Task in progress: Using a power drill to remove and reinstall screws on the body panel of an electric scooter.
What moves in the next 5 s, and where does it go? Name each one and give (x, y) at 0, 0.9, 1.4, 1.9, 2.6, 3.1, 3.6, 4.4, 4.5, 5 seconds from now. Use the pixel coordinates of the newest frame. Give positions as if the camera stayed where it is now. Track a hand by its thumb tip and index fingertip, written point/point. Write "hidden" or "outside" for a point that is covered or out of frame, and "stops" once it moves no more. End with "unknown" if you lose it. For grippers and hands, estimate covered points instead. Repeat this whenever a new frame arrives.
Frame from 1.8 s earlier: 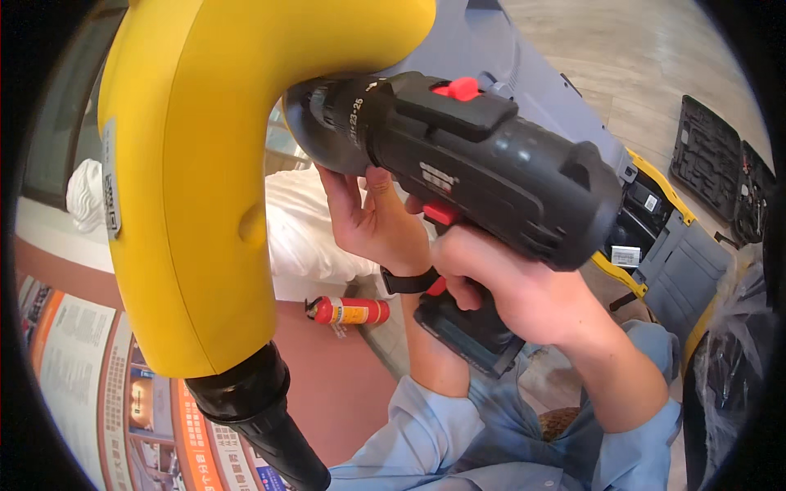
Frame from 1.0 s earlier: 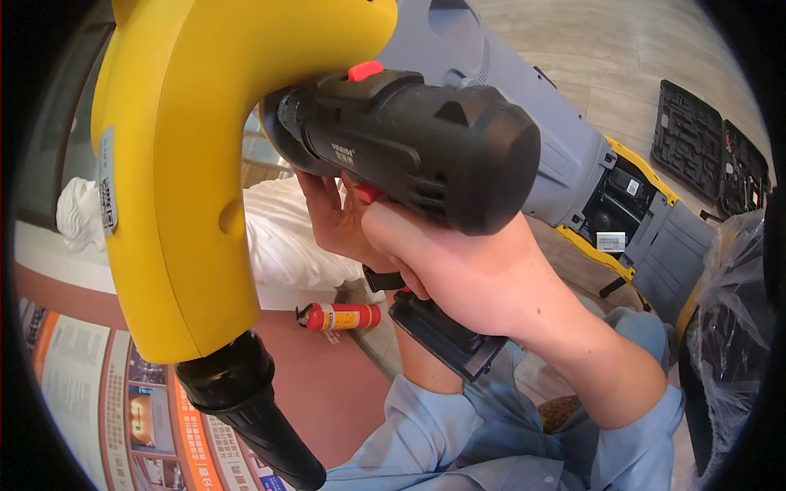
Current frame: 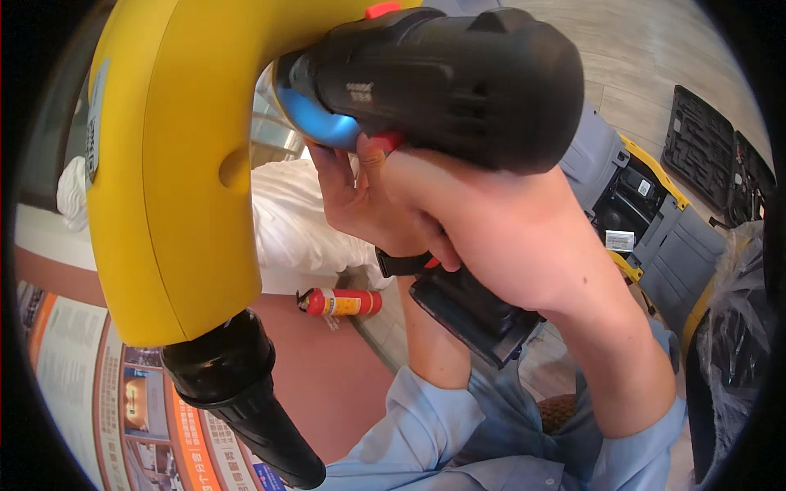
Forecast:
black cordless power drill: (442, 110) (445, 104) (477, 132) (606, 305) (590, 259) (594, 247) (585, 289) hidden hidden hidden
wicker chair with dark wood rim: (558, 412) (558, 412) (558, 412) (558, 412) (558, 412) (558, 412) (558, 412) (558, 412) (558, 412) outside
left hand: (352, 161)/(318, 143) (349, 151)/(320, 134) (335, 149)/(308, 132) (313, 150)/(306, 134) (359, 189)/(369, 173) (435, 359)/(431, 370) (425, 415)/(422, 420) unknown
right hand: (403, 162)/(406, 175) (417, 157)/(406, 150) (462, 194)/(438, 179) (577, 357)/(556, 312) (561, 284)/(548, 267) (595, 262)/(569, 245) (586, 298)/(566, 283) unknown

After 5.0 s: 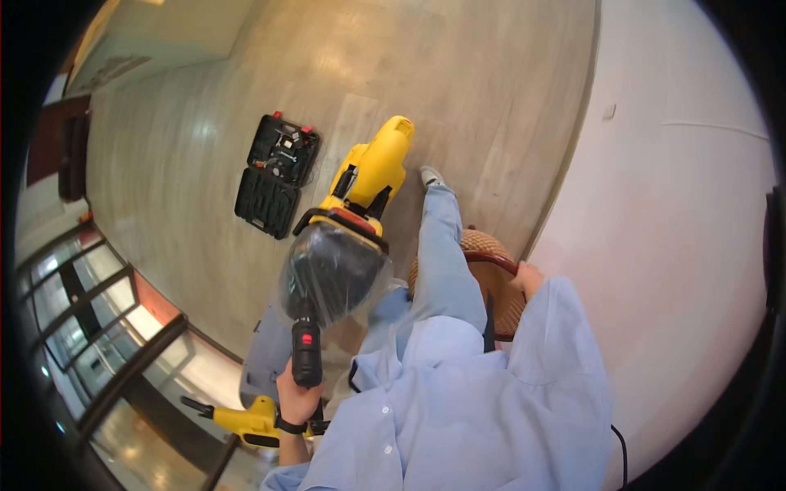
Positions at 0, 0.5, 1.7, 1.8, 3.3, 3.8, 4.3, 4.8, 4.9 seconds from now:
black cordless power drill: (306, 351) (330, 311) (318, 175) (325, 171) (284, 94) (251, 94) (199, 153) (150, 158) (141, 161)
wicker chair with dark wood rim: (489, 280) (496, 273) (524, 55) (516, 40) (208, 74) (169, 159) (189, 260) (231, 274) (231, 274)
left hand: (319, 381)/(313, 363) (336, 347)/(331, 332) (336, 194)/(311, 190) (344, 186)/(323, 185) (282, 77)/(291, 76) (243, 90)/(249, 84) (186, 150)/(194, 142) (142, 165)/(144, 157) (135, 170)/(136, 161)
right hand: (512, 277)/(522, 264) (522, 287)/(521, 280) (557, 39)/(562, 32) (546, 14)/(548, 10) (170, 76)/(170, 73) (133, 172)/(133, 171) (159, 262)/(158, 264) (189, 293)/(192, 292) (191, 296)/(193, 294)

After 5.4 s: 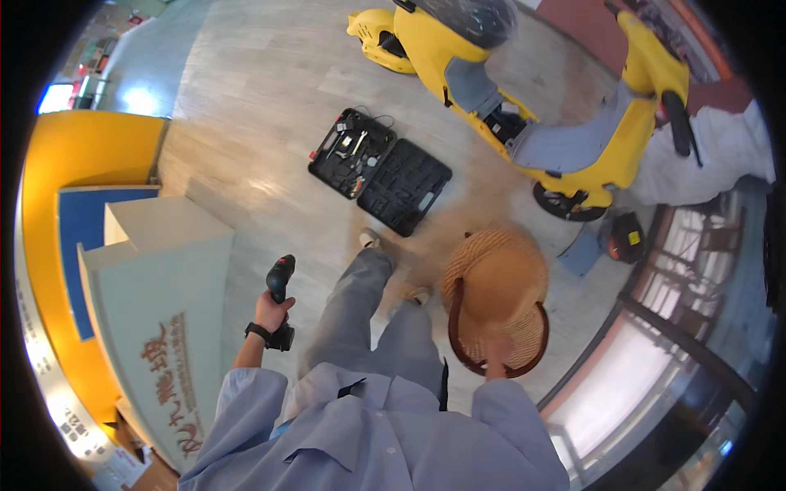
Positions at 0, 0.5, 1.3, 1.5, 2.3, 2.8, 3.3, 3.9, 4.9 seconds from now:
black cordless power drill: (279, 285) (403, 196) (442, 144) (433, 123) (426, 116) (459, 123) (442, 129) (436, 128) (435, 129)
wicker chair with dark wood rim: (497, 298) (500, 240) stops
left hand: (295, 297)/(286, 297) (403, 234)/(379, 198) (455, 222)/(453, 225) (448, 206)/(449, 208) (410, 204)/(402, 205) (368, 225)/(366, 226) (397, 230)/(392, 231) (395, 230)/(393, 230) (403, 234)/(401, 233)
right hand: (493, 338)/(502, 340) (388, 211)/(379, 221) (435, 146)/(441, 153) (427, 135)/(429, 132) (420, 123)/(416, 122) (460, 130)/(457, 133) (447, 134)/(447, 139) (441, 134)/(442, 138) (439, 135)/(441, 140)

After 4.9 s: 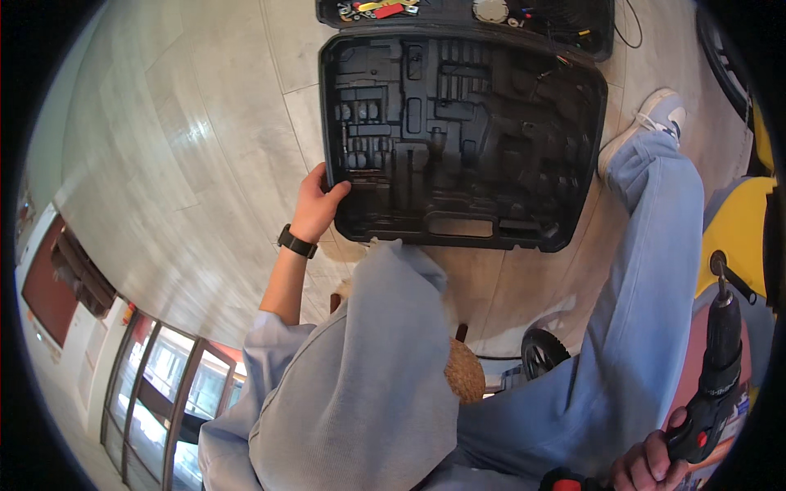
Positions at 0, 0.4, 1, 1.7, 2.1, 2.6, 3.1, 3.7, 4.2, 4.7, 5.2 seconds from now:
black cordless power drill: (710, 405) (715, 401) (703, 404) (692, 412) (694, 402) stops
small black plastic plate: (518, 226) (518, 226) (518, 226) (518, 226) (512, 225) (488, 185) (502, 203) (509, 212) (495, 217) (504, 209) (498, 222)
left hand: (346, 184)/(345, 168) (327, 187)/(332, 170) (316, 169)/(321, 160) (371, 175)/(351, 159) (480, 224)/(484, 214) (459, 192)/(459, 190) (474, 216)/(474, 202) (487, 216)/(495, 201) (485, 224)/(495, 207) (481, 226)/(495, 216) (486, 229)/(497, 215)
right hand: (679, 470)/(680, 408) (686, 462)/(688, 402) (678, 453)/(676, 396) (673, 442)/(668, 391) (674, 441)/(667, 389) (671, 457)/(662, 399) (669, 460)/(663, 400) (666, 458)/(654, 402) (669, 451)/(660, 400) stops

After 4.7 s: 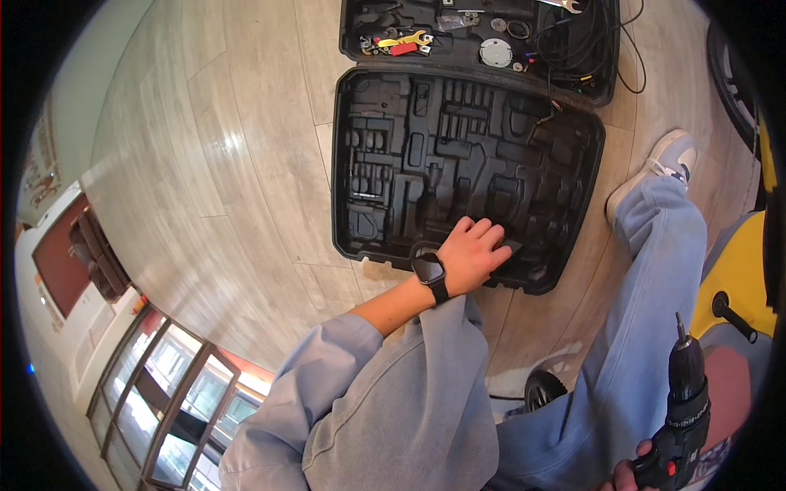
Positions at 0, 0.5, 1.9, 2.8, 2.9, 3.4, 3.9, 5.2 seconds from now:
black cordless power drill: (679, 442) (680, 438) (687, 419) (688, 413) stops
small black plastic plate: (510, 249) (503, 261) (498, 238) stops
round gray disc: (496, 53) (496, 53) (496, 53) (480, 28) (476, 18) (487, 43) (497, 60) hidden
left hand: (487, 265)/(501, 255) (492, 267)/(502, 254) (465, 222)/(471, 210) (480, 31)/(469, 24) (473, 24)/(463, 15) (478, 47)/(478, 36) (479, 58)/(485, 51) (529, 73)/(545, 46)
right hand: outside/(645, 439) outside/(646, 439) (666, 470)/(662, 418) (668, 462)/(649, 418) (670, 458)/(650, 416) (668, 456)/(648, 413) (662, 460)/(642, 419) (667, 461)/(642, 417)

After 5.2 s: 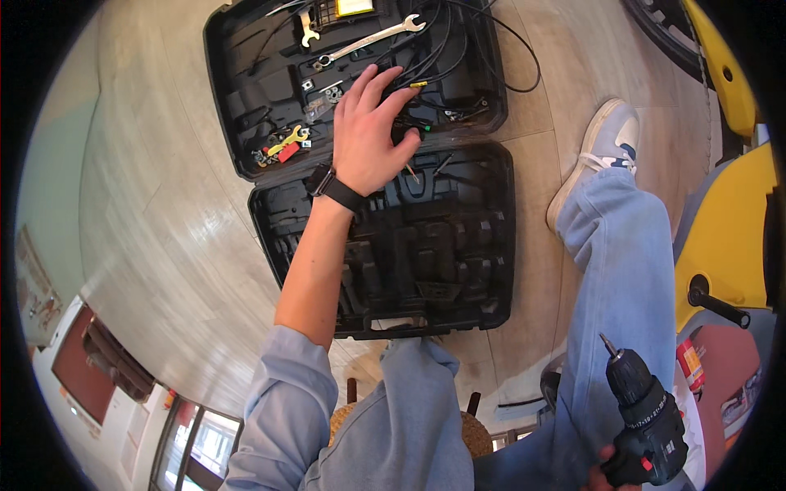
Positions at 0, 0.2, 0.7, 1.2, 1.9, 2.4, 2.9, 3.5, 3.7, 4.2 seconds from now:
black cordless power drill: (648, 436) (651, 435) (649, 415) (653, 406) (654, 401) (652, 406) (657, 403) (653, 400) (653, 401) (648, 426)
black cable bundle with colored plugs: (440, 59) (432, 61) (418, 76) (411, 78) stops
small red tag: (289, 152) (289, 152) (289, 152) (292, 149) (298, 140) (296, 143) (270, 151) (281, 153) (291, 148) (292, 152)
left hand: (408, 129)/(414, 91) (401, 133)/(410, 97) (405, 150)/(410, 139) (289, 168)/(287, 154) (284, 163)/(252, 152) (273, 167)/(272, 142) (268, 174)/(262, 153) (277, 170)/(270, 149) (279, 165)/(271, 147) (268, 125)/(266, 121)
right hand: outside/(603, 445) outside/(606, 444) (631, 479)/(614, 431) (635, 471)/(620, 426) (639, 471)/(625, 424) (637, 475)/(624, 429) (640, 473)/(625, 427) (639, 470)/(623, 423) (638, 471)/(622, 425) (626, 488)/(612, 440)

